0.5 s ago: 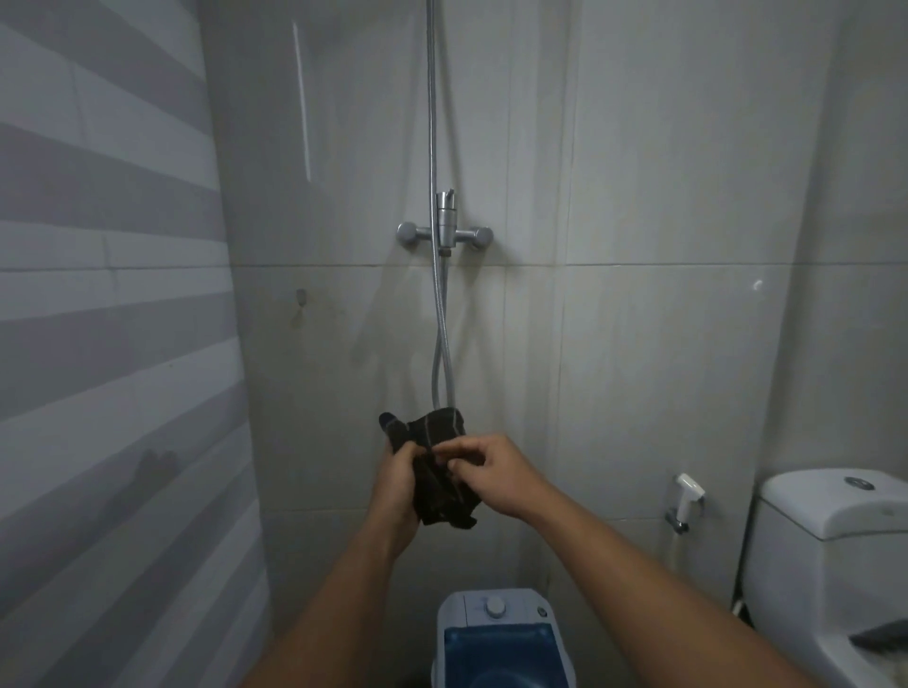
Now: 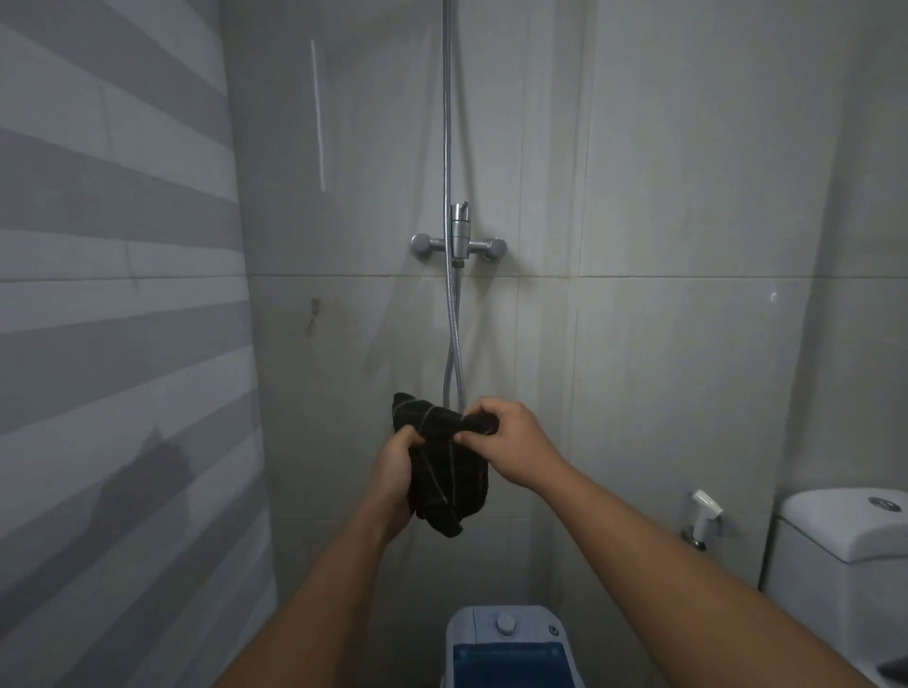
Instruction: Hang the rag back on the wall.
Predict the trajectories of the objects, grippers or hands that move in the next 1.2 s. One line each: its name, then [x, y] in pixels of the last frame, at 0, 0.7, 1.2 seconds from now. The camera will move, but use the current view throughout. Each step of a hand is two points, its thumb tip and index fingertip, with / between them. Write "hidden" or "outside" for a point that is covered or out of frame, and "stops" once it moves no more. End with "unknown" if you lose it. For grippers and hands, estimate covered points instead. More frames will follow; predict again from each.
dark plaid rag: [444, 465] [345, 410] [325, 367]
left hand: [423, 439]/[445, 441] [331, 377]/[322, 377] [308, 346]/[310, 340]
right hand: [456, 438]/[463, 430] [366, 327]/[344, 325] [334, 332]/[335, 333]

